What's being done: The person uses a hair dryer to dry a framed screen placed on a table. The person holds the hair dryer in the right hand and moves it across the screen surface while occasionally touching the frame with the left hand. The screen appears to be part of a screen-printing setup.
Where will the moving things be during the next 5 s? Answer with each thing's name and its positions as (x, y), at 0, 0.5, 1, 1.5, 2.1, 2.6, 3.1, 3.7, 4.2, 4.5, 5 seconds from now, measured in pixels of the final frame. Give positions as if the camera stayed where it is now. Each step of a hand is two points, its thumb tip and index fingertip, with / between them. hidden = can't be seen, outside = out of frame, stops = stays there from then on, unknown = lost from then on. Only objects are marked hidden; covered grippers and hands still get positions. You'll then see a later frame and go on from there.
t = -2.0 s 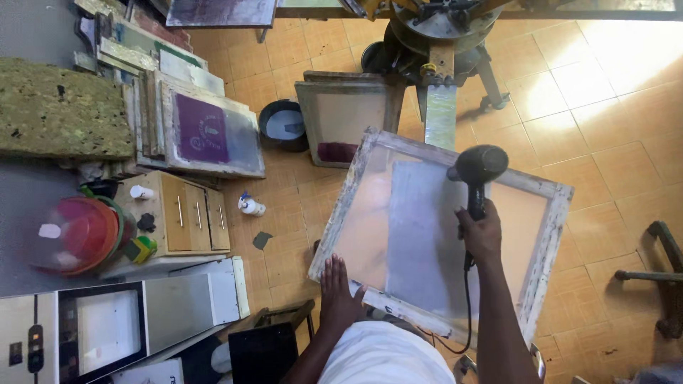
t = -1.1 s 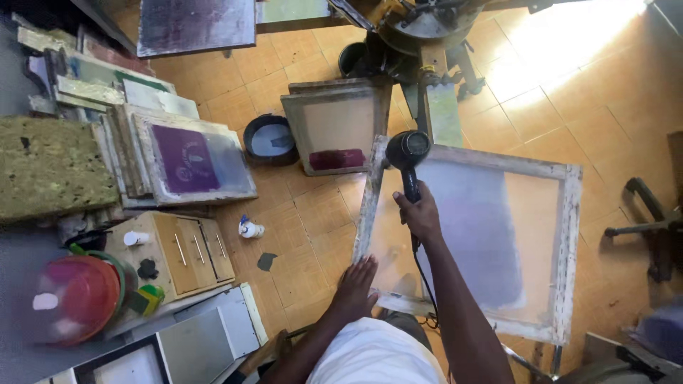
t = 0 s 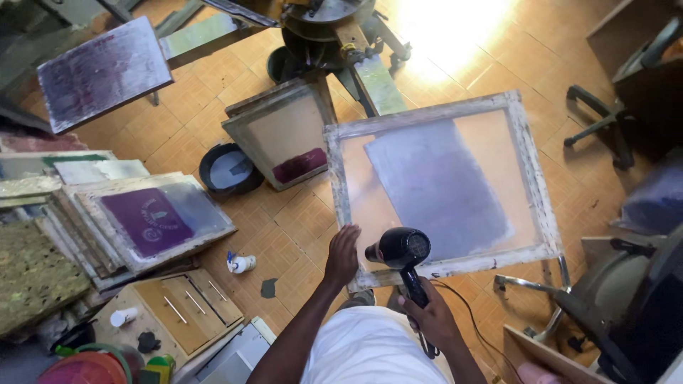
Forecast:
black hair dryer: (402, 255) (452, 268) (483, 269) (525, 266) (550, 255) (510, 222) (509, 190) (539, 175) (541, 150) (516, 118) (409, 117)
left hand: (353, 244)/(360, 229) (386, 248)/(401, 233) (416, 269)/(411, 238) (408, 272)/(401, 238) (425, 261)/(412, 227) (434, 230)/(419, 199) (444, 235)/(428, 203) (415, 214)/(389, 195) (399, 229)/(373, 208) (404, 247)/(383, 222) (405, 271)/(393, 242)
right hand: (399, 297)/(405, 289) (439, 309)/(445, 303) (461, 305)/(469, 312) (498, 299)/(510, 305) (521, 285)/(527, 286) (493, 257)/(502, 263) (496, 228)/(503, 231) (521, 211)/(531, 219) (520, 187)/(531, 193) (501, 155)/(512, 161) (411, 156)/(420, 155)

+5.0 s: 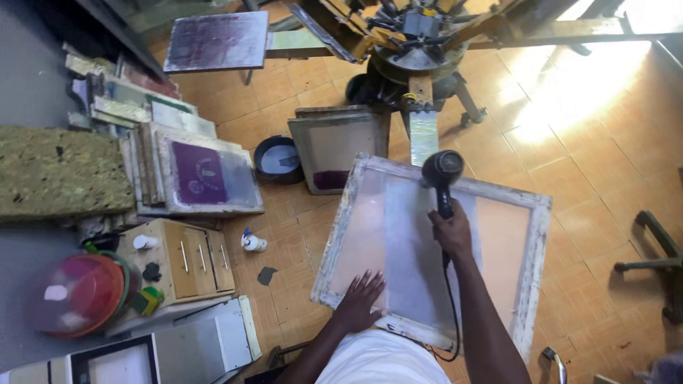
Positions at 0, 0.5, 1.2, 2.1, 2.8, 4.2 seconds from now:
black hair dryer: (442, 175) (376, 168) (381, 242) (444, 292) (544, 352) (551, 256)
left hand: (385, 311)/(386, 280) (376, 321)/(383, 294) (345, 278)/(349, 267) (385, 273)/(398, 261) (417, 282)/(414, 251) (410, 284)/(407, 259)
right hand: (430, 210)/(440, 212) (372, 201)/(380, 198) (375, 281)/(383, 277) (428, 332)/(434, 329) (508, 375)/(509, 383) (520, 285)/(526, 289)

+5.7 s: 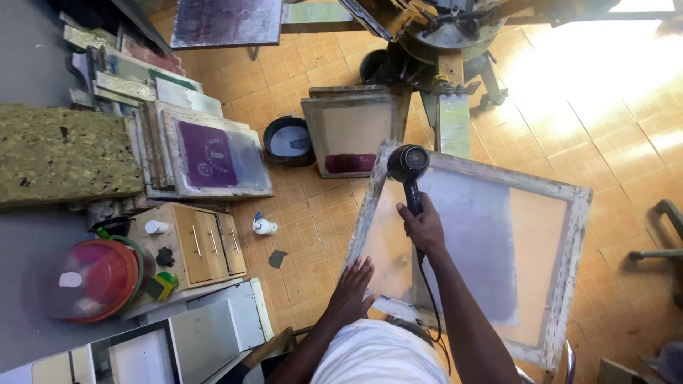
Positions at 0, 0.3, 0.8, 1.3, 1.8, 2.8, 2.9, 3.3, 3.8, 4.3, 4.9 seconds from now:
black hair dryer: (408, 170) (400, 217) (402, 284) (519, 347) (575, 361) (557, 253) (540, 254) (642, 316) outside (613, 327) (572, 292)
wooden-framed mesh printing screen: (470, 252) (470, 252) (470, 252) (470, 252) (470, 252) (470, 252) (470, 252) (479, 243) (587, 208) (497, 188) (426, 198)
left hand: (376, 296)/(374, 266) (367, 304)/(357, 261) (369, 303)/(366, 261) (402, 323)/(422, 296) (410, 321)/(433, 293) (403, 307)/(422, 294) (406, 308)/(421, 296) (408, 308)/(425, 297) (527, 222)/(540, 204) (469, 154)/(462, 142) (352, 174)/(350, 162)
right hand: (398, 205)/(407, 204) (393, 254)/(400, 253) (399, 326)/(403, 310) (490, 379)/outside (532, 378)/outside (518, 275)/(524, 285) (504, 284)/(512, 290) (574, 345)/(589, 328) outside (561, 357)/(571, 339) (533, 329)/(543, 334)

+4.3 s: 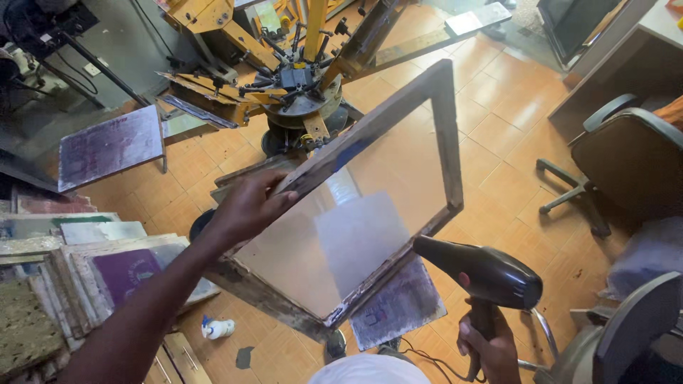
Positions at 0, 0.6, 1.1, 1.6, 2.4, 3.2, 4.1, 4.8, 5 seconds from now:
black hair dryer: (486, 279) (450, 265) (410, 266) (390, 271) (435, 259) (356, 257) (479, 291) (481, 239) (468, 227)
wooden-framed mesh printing screen: (347, 208) (327, 237) (358, 263) (378, 257) (405, 245) (396, 247) (390, 245) (387, 250) (385, 250)
left hand: (296, 193)/(294, 185) (251, 241)/(249, 232) (285, 296)/(281, 289) (306, 300)/(300, 298) (353, 293)/(332, 292) (361, 324)/(342, 305) (382, 353)/(368, 344) (374, 351)/(362, 347) (369, 350)/(357, 345)
right hand: (462, 323)/(467, 304) (436, 309)/(446, 310) (403, 307)/(410, 308) (384, 310)/(392, 307) (433, 301)/(439, 289) (370, 292)/(373, 288) (482, 332)/(493, 339) (472, 277)/(479, 281) (463, 262)/(470, 265)

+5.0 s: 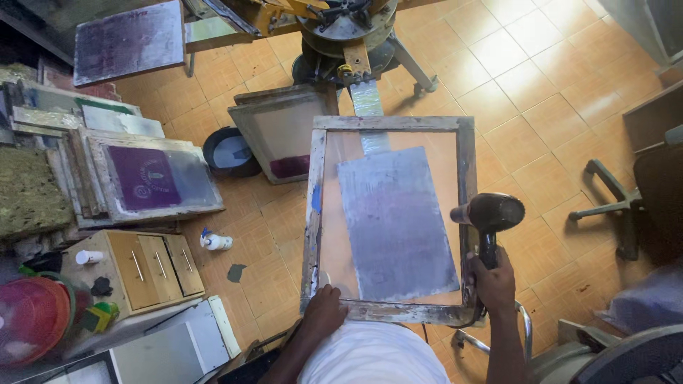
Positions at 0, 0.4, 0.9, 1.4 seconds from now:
black hair dryer: (490, 219) (476, 178) (451, 135) (387, 131)
left hand: (349, 307)/(338, 300) (347, 299)/(333, 281) (354, 297)/(333, 274) (358, 293)/(335, 271)
right hand: (471, 254)/(478, 259) (460, 214)/(467, 219) (437, 171)/(445, 172) (382, 168)/(389, 166)

